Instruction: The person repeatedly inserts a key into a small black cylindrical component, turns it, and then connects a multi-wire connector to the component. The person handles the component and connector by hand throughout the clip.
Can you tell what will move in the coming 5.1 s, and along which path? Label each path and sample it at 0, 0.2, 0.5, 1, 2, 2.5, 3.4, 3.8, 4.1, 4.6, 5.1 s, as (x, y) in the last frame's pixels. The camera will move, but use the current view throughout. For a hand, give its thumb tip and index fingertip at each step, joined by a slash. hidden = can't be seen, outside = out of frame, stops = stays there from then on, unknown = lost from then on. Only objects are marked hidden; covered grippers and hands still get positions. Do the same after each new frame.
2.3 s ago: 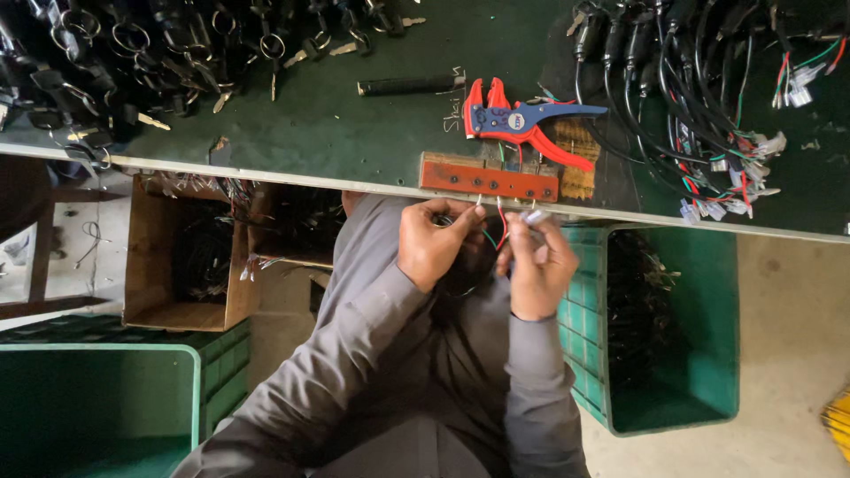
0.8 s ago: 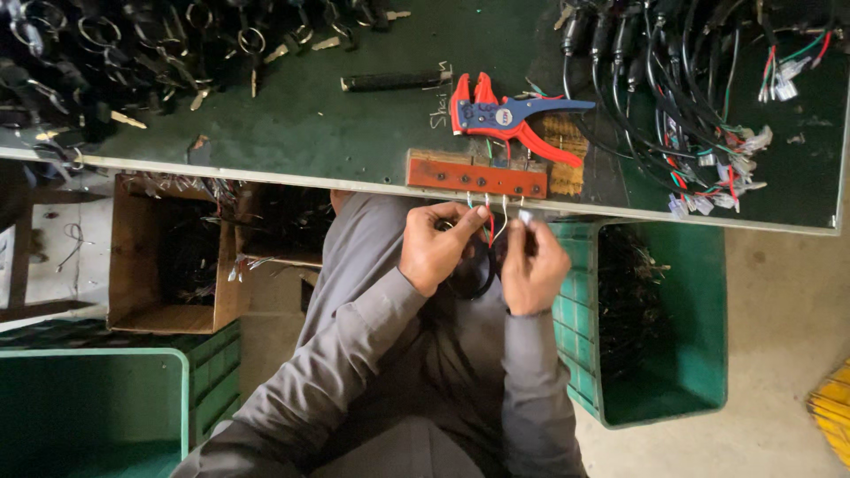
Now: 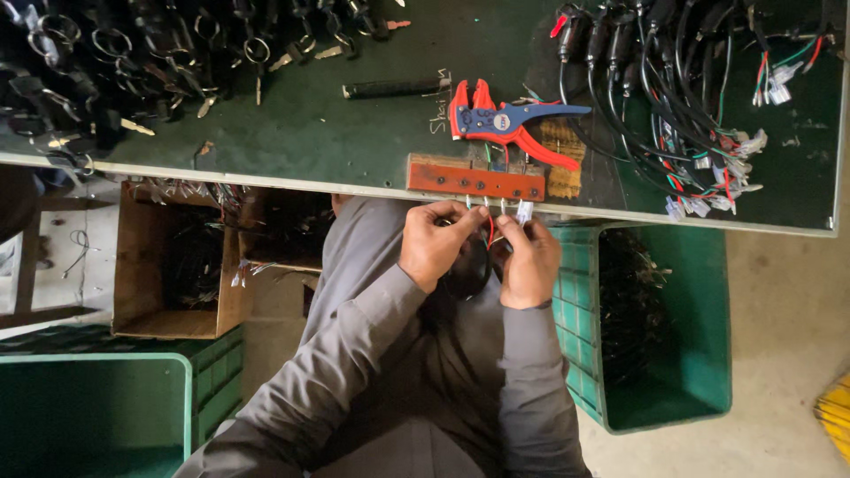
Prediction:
black ignition switch with wire lead: (458, 250) (459, 249) (456, 250) (456, 249) (492, 296) (498, 300) (490, 301) (480, 316) (480, 321) (481, 325) (483, 315)
black-headed keys on a ring: (442, 222) (443, 223) (440, 223) (440, 222) (516, 298) (532, 296) (521, 303) (522, 322) (523, 329) (524, 335) (521, 323)
left hand: (484, 210)/(478, 228) (483, 212)/(480, 229) (480, 209)/(478, 222) (478, 206)/(476, 216) (519, 332)/(517, 278) (510, 335)/(509, 291) (504, 334)/(511, 262) (501, 349)/(494, 293) (502, 357)/(498, 306) (503, 362)/(499, 311) (496, 345)/(489, 301)
right hand: (506, 222)/(508, 220) (509, 215)/(512, 219) (499, 214)/(495, 212) (493, 215)/(494, 212) (533, 243)/(507, 248) (522, 309)/(536, 302) (543, 285)/(530, 275) (502, 212)/(499, 214) (501, 210)/(503, 209) (486, 206)/(481, 212) (532, 287)/(528, 266)

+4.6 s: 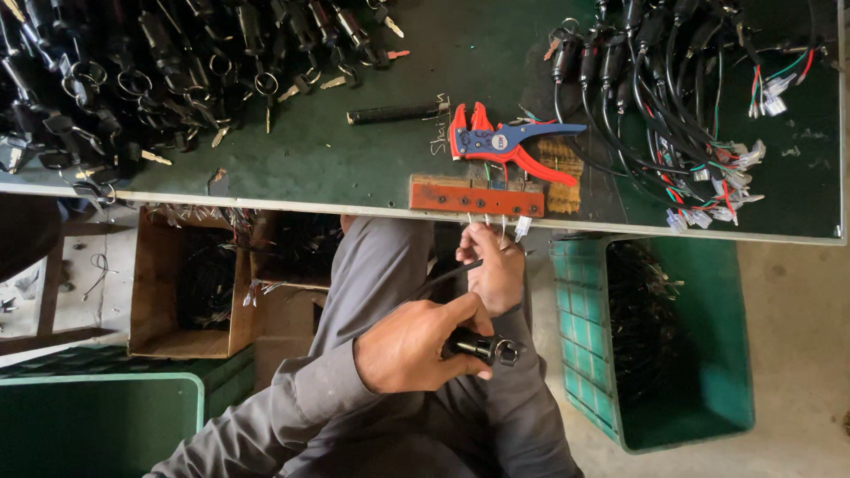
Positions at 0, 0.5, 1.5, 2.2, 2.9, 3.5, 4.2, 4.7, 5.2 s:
black ignition switch with wire lead: (469, 343) (466, 333) (478, 352) (461, 353) (458, 351) (438, 283) (446, 282) (444, 280) (441, 266)
black-headed keys on a ring: (506, 352) (503, 340) (513, 350) (496, 359) (491, 354) (426, 269) (440, 263) (437, 263) (431, 246)
left hand: (486, 379)/(481, 328) (479, 362)/(471, 318) (479, 377)/(475, 340) (480, 387)/(477, 339) (471, 382)/(470, 332) (458, 268)/(461, 257) (468, 272)/(470, 269) (473, 271)/(470, 263) (467, 244)/(465, 243)
right hand: (475, 225)/(471, 231) (518, 304)/(515, 284) (500, 355)/(493, 336) (502, 251)/(504, 244) (489, 248)/(497, 243) (488, 280)/(497, 271) (503, 276)/(498, 269) (486, 287)/(485, 278) (489, 241)/(495, 243)

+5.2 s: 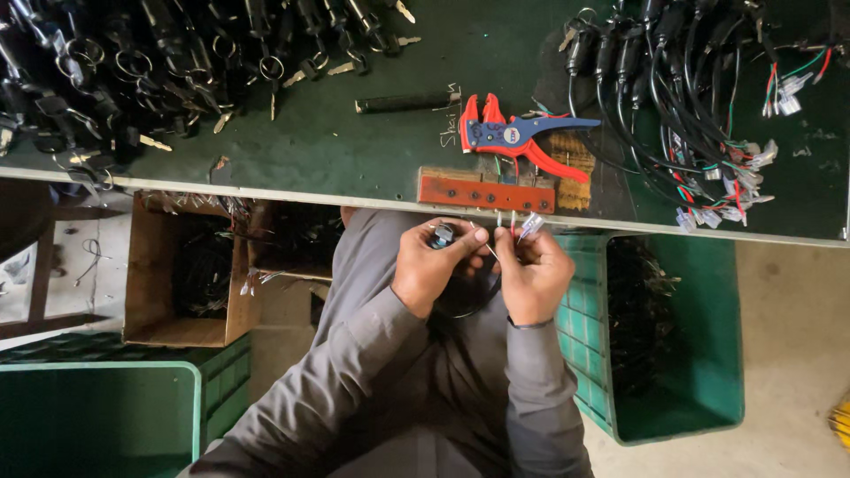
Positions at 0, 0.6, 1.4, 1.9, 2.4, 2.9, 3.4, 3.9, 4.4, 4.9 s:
black ignition switch with wire lead: (452, 255) (456, 254) (457, 250) (461, 254) (463, 256) (464, 256) (464, 255) (463, 250) (482, 284) (507, 319)
black-headed keys on a ring: (442, 235) (448, 234) (448, 231) (453, 237) (454, 236) (452, 235) (454, 234) (453, 230) (494, 275) (535, 319)
left hand: (480, 234)/(477, 232) (481, 230)/(484, 231) (480, 221)/(481, 233) (487, 229)/(490, 240) (487, 230)/(484, 241) (488, 228)/(485, 236) (487, 227)/(485, 235) (486, 225)/(484, 228) (496, 297)/(502, 248) (509, 348)/(531, 311)
right hand: (501, 231)/(507, 233) (495, 230)/(500, 233) (510, 228)/(525, 221) (514, 224)/(517, 220) (512, 229)/(514, 230) (517, 224)/(515, 242) (521, 227)/(506, 238) (502, 230)/(497, 230) (497, 230)/(491, 225) (536, 327)/(529, 317)

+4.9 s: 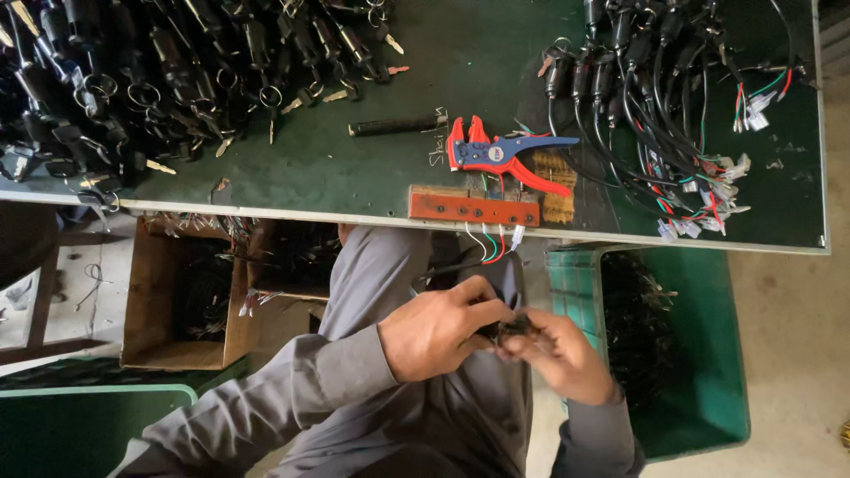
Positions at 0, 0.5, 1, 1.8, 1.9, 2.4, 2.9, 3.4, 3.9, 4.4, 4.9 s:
black ignition switch with wire lead: (486, 327) (481, 316) (475, 314) (474, 316) (475, 314) (457, 292) (461, 304) (500, 327) (811, 253) (681, 103) (681, 103)
black-headed keys on a ring: (517, 329) (514, 318) (510, 324) (506, 325) (512, 318) (602, 312) (520, 315) (546, 333) (608, 213) (681, 74) (681, 74)
left hand: (485, 352)/(504, 315) (482, 338)/(486, 311) (483, 345)/(487, 313) (481, 342)/(491, 314) (484, 341)/(492, 308) (477, 319)/(483, 282) (470, 329)/(485, 293) (508, 359)/(512, 318) (462, 404)/(437, 367) (334, 100)/(328, 89) (423, 236)/(407, 217)
right hand: (518, 337)/(511, 327) (509, 334)/(506, 317) (502, 336)/(512, 327) (503, 332)/(509, 326) (501, 330)/(511, 318) (603, 318)/(587, 307) (523, 321)/(527, 315) (532, 337)/(521, 311) (700, 200)/(707, 179) (468, 337)/(466, 353) (509, 318)/(505, 313)

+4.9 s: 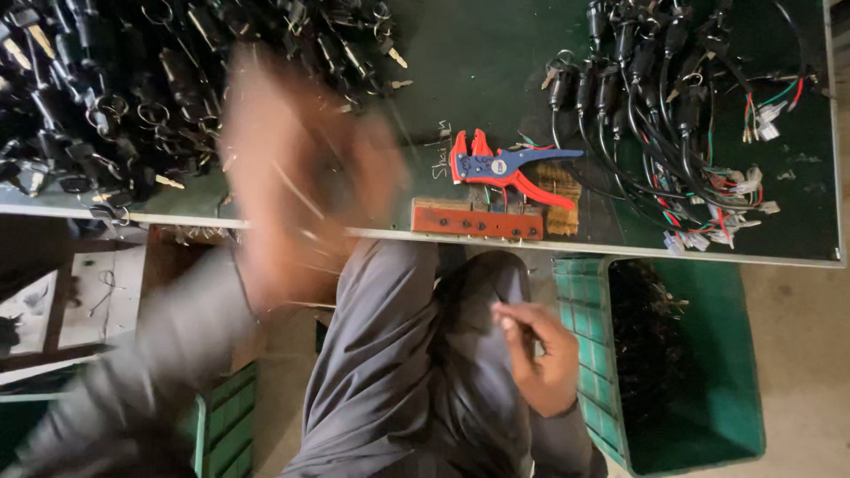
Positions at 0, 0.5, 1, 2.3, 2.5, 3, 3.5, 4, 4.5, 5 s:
black ignition switch with wire lead: (332, 183) (409, 335) (403, 342) (442, 310) (440, 311) (441, 308) (444, 286) (441, 282) (445, 285) (449, 285)
black-headed keys on a ring: hidden (372, 316) (362, 339) (428, 301) (426, 302) (430, 296) (432, 269) (429, 266) (436, 272) (438, 265)
left hand: (422, 244)/(406, 225) (412, 336)/(389, 282) (405, 370)/(406, 324) (476, 302)/(467, 294) (472, 298)/(472, 284) (476, 292)/(474, 292) (468, 269)/(471, 265) (462, 256)/(462, 260) (468, 253)/(472, 266) (469, 254)/(472, 272)
right hand: (510, 324)/(506, 318) (615, 298)/(586, 301) (610, 300)/(599, 292) (480, 321)/(485, 315) (486, 312)/(489, 307) (480, 306)/(475, 303) (497, 262)/(504, 267) (479, 252)/(489, 258) (493, 254)/(500, 250) (497, 260)/(503, 265)

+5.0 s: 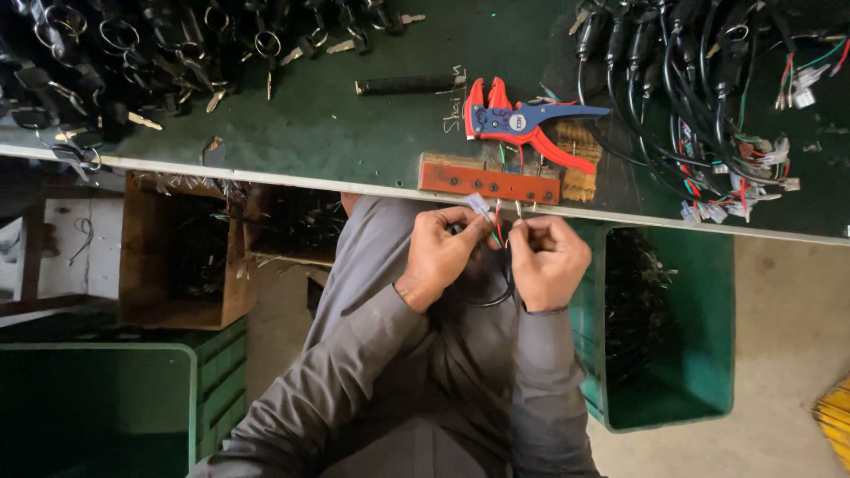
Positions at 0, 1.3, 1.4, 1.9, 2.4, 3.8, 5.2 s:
black ignition switch with wire lead: (465, 250) (467, 245) (469, 247) (468, 243) (468, 239) (487, 300) (495, 299)
black-headed keys on a ring: (454, 228) (455, 225) (457, 224) (456, 223) (458, 223) (543, 323) (531, 313)
left hand: (490, 218)/(491, 237) (494, 212)/(493, 232) (495, 214)/(493, 235) (492, 212)/(487, 228) (497, 213)/(484, 215) (500, 332)/(506, 293) (509, 326)/(529, 293)
right hand: (518, 225)/(524, 231) (536, 222)/(535, 228) (536, 219)/(536, 223) (515, 226)/(503, 223) (499, 218)/(491, 220) (526, 334)/(539, 310) (524, 315)/(529, 308)

